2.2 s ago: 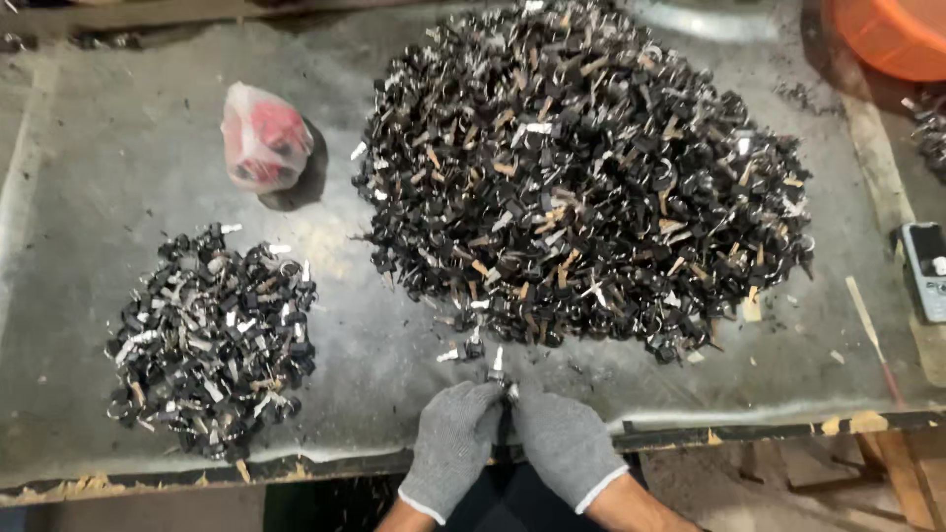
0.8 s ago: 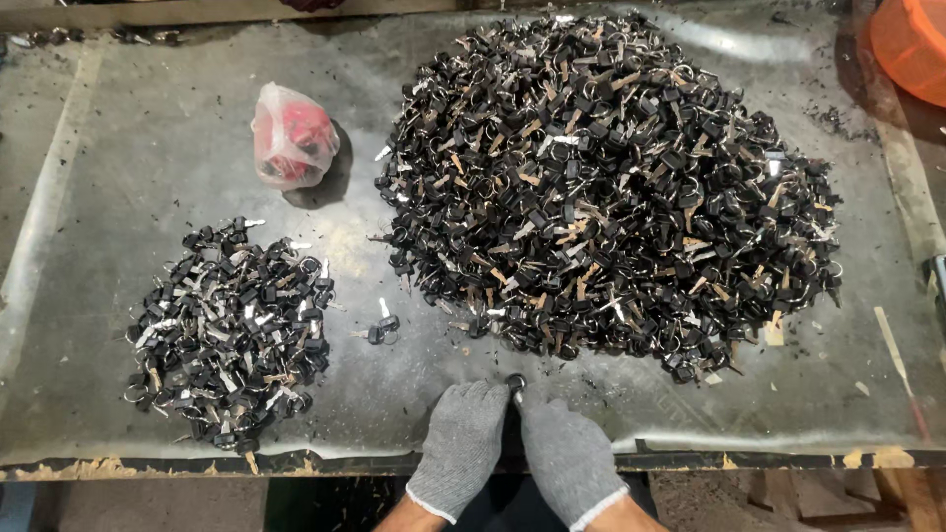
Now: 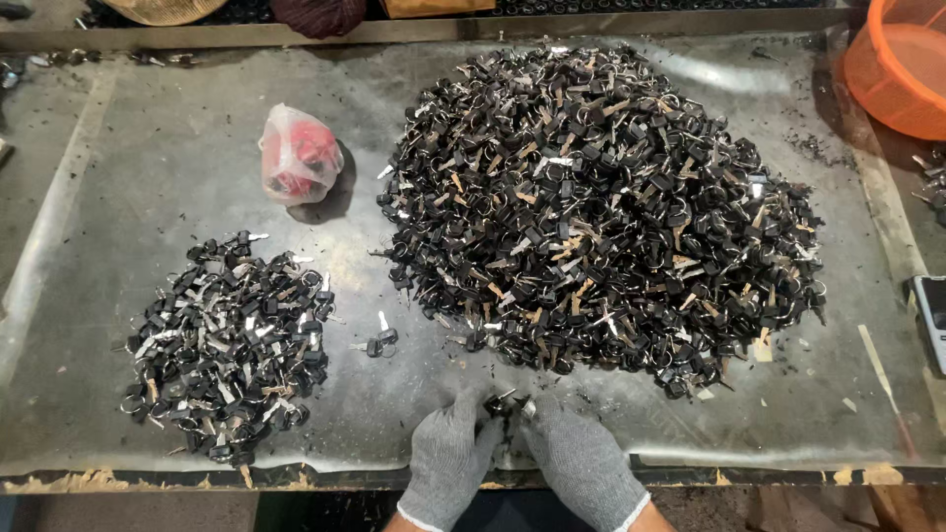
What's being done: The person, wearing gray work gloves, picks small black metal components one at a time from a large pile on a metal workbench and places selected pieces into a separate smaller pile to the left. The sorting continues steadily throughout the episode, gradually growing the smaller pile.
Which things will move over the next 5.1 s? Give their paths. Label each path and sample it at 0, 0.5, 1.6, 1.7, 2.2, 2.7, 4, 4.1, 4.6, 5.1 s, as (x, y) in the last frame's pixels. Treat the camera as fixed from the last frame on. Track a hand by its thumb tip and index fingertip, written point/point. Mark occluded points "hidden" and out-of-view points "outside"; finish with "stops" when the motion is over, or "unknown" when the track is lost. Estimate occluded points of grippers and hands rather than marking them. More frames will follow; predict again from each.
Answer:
pair of black-headed keys on a ring: (503, 403) (498, 407) (512, 399) (516, 393) (510, 404) (506, 405) (521, 408) (521, 408) (518, 406) (509, 386)
small metal hand tool: (528, 409) (518, 425) (533, 400) (520, 415) (523, 422) (533, 422) hidden hidden (522, 429) (521, 410)
left hand: (494, 425)/(484, 398) (492, 425)/(479, 373) (492, 425)/(489, 415) (496, 425)/(487, 417) (494, 442)/(491, 436) (502, 436)/(495, 433) (522, 408)/(529, 395) (505, 414)/(517, 390) (491, 414)/(505, 389) (489, 418)/(492, 400)
right hand: (530, 438)/(540, 413) (525, 437)/(537, 415) (534, 423)/(548, 389) (532, 433)/(542, 387) (544, 451)/(547, 433) (532, 439)/(545, 407) (526, 471)/(531, 453) (537, 452)/(544, 439) (529, 450)/(543, 429) (515, 430)/(533, 373)

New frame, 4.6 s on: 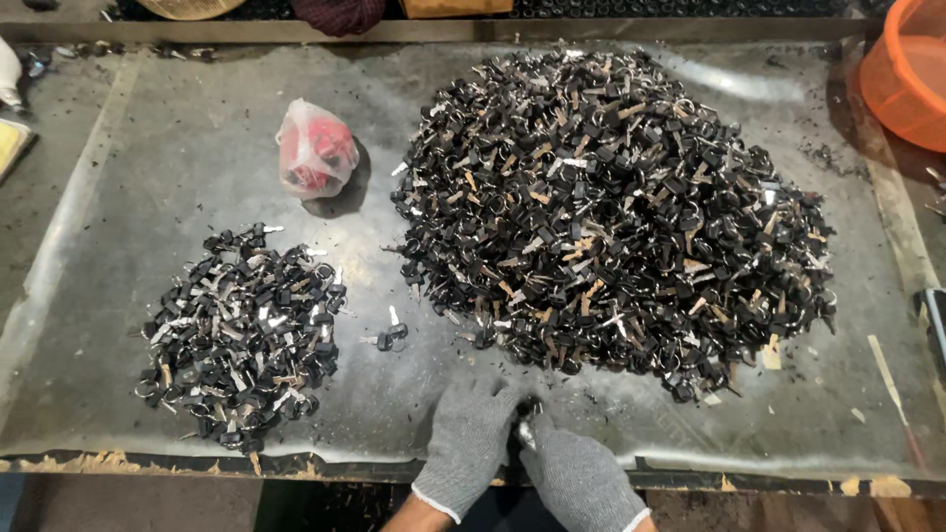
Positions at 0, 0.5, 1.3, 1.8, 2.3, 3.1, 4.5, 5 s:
pair of black-headed keys on a ring: (525, 406) (517, 386) (517, 391) (518, 389) (520, 389) (519, 387) (509, 392) (522, 392)
small metal hand tool: (528, 430) (527, 411) (535, 410) (540, 410) (531, 409) hidden (523, 415) (522, 409)
left hand: (498, 414)/(513, 389) (496, 417)/(500, 400) (497, 414)/(500, 400) (495, 424)/(502, 399) (497, 425)/(506, 400) (493, 426)/(500, 386) (496, 430)/(491, 425) (499, 420)/(494, 410)
right hand: (535, 452)/(548, 431) (522, 430)/(540, 375) (544, 420)/(546, 378) (522, 400)/(533, 360) (527, 421)/(541, 414) (543, 442)/(535, 404) (528, 432)/(545, 389) (531, 426)/(546, 412)

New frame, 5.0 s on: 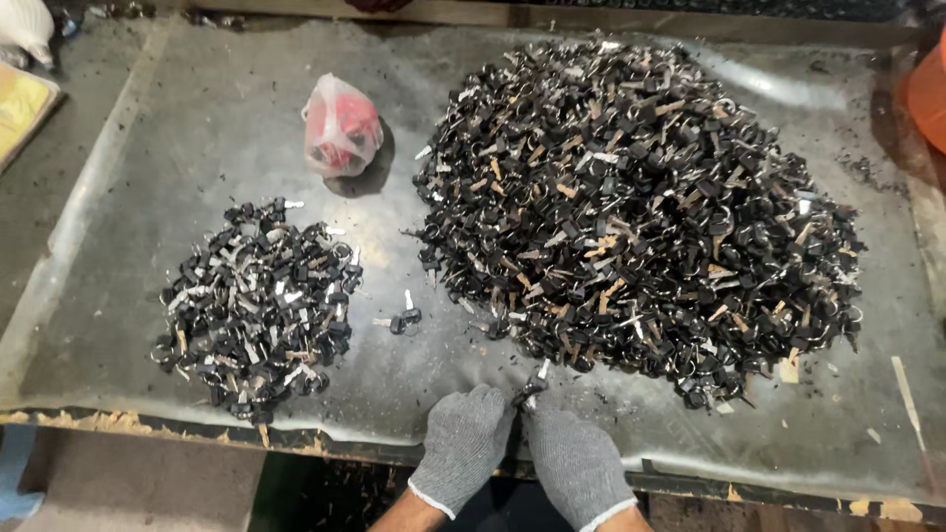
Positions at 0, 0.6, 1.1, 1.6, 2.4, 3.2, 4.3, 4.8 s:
pair of black-headed keys on a ring: (497, 330) (497, 330) (561, 411) (530, 378) (528, 378) (526, 373) (529, 390) (532, 404)
small metal hand tool: (531, 403) (530, 404) (532, 404) (533, 404) (547, 399) (524, 404) (531, 403) (518, 449)
left hand: (507, 413)/(503, 402) (416, 314)/(408, 308) (541, 402)/(543, 389) (506, 405)/(510, 387) (503, 402)/(511, 376) (500, 406)/(510, 375) (507, 411)/(501, 409) (527, 404)/(539, 378)
right hand: (539, 421)/(554, 409) (524, 414)/(542, 372) (543, 446)/(542, 424) (526, 425)/(550, 372) (529, 402)/(537, 383) (534, 420)/(552, 366) (541, 420)/(549, 404) (531, 471)/(537, 448)

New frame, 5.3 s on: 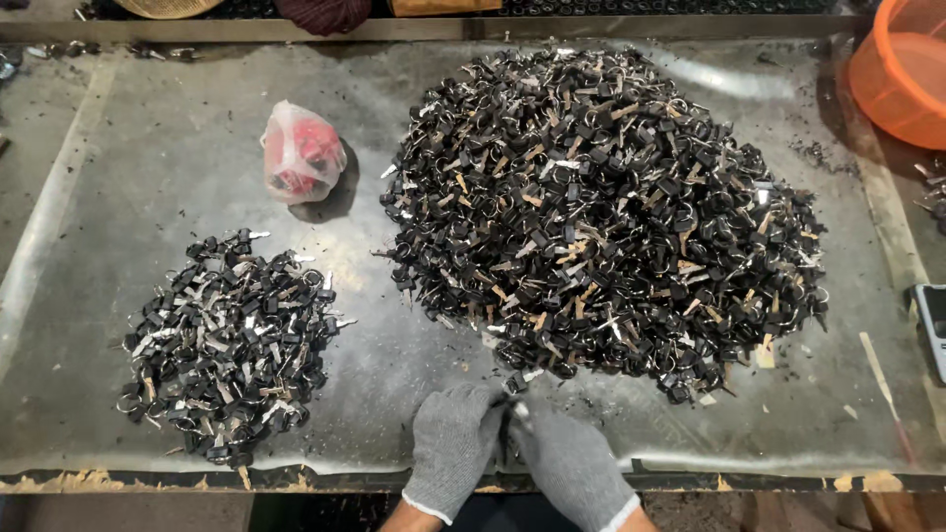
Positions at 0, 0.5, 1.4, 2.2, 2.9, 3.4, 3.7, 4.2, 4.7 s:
pair of black-headed keys on a ring: (516, 384) (514, 386) (510, 391) (451, 390) (331, 372) stops
left hand: (495, 411)/(492, 392) (491, 412)/(493, 397) (485, 414)/(482, 408) (466, 404)/(457, 408) (504, 406)/(512, 390) (496, 409)/(494, 373) (498, 423)/(500, 407) stops
right hand: (517, 434)/(529, 411) (520, 418)/(527, 409) (530, 441)/(530, 401) (516, 423)/(523, 383) (525, 425)/(538, 381) (527, 429)/(539, 389) (522, 445)/(538, 379) (531, 437)/(539, 399) (525, 425)/(533, 391)

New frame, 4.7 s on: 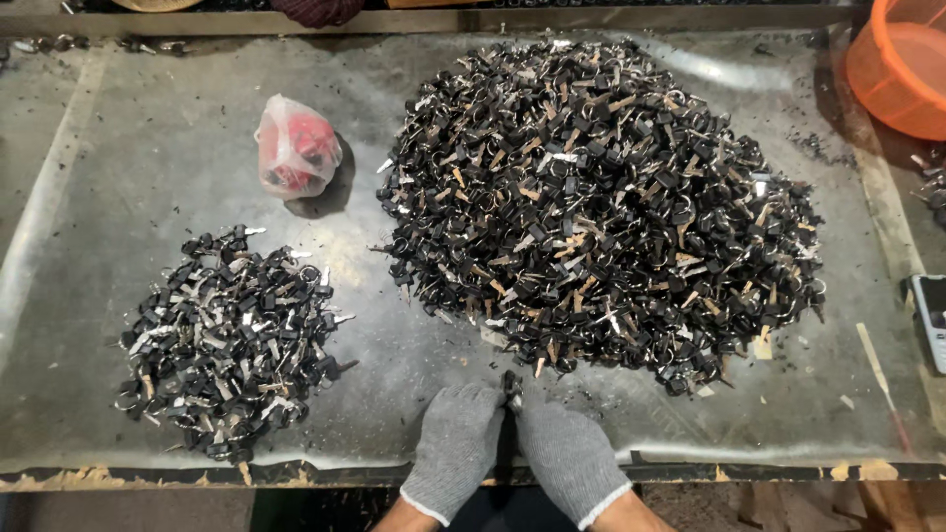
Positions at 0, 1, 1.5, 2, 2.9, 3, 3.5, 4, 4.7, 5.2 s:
small metal hand tool: (516, 400) (517, 408) (520, 401) (512, 403) (505, 407) (509, 404) (515, 418) (521, 407) (509, 426) (514, 406)
left hand: (495, 414)/(496, 402) (494, 409)/(490, 394) (489, 409)/(490, 377) (485, 411)/(491, 383) (486, 419)/(496, 391) (484, 415)/(486, 381) (494, 426)/(488, 415) (500, 419)/(491, 420) (505, 400)/(517, 385) (492, 411)/(492, 395)
right hand: (524, 418)/(532, 384) (527, 430)/(538, 396) (521, 416)/(534, 395) (512, 417)/(523, 403) (517, 424)/(529, 410) (507, 421)/(519, 406) (530, 437)/(530, 425) (522, 423)/(534, 410) (523, 454)/(523, 426) (512, 426)/(532, 372)

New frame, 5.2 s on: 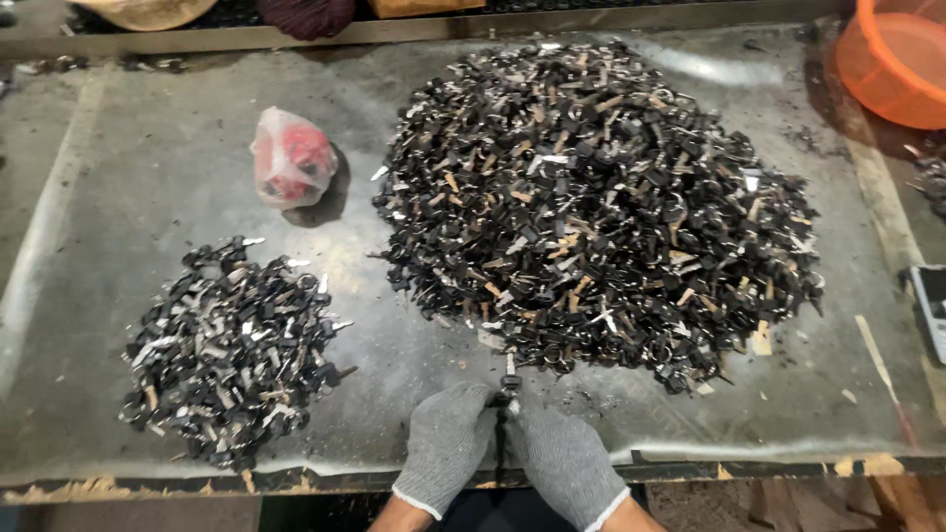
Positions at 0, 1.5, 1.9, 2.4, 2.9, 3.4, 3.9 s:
left hand: (492, 414)/(492, 398) (489, 413)/(488, 400) (482, 418)/(498, 387) (474, 413)/(485, 380) (487, 410)/(485, 396) (494, 430)/(490, 417) (489, 429)/(486, 409)
right hand: (513, 428)/(531, 374) (511, 415)/(518, 397) (526, 421)/(516, 364) (513, 416)/(510, 372) (525, 426)/(527, 398) (525, 430)/(533, 417) (522, 429)/(536, 399)

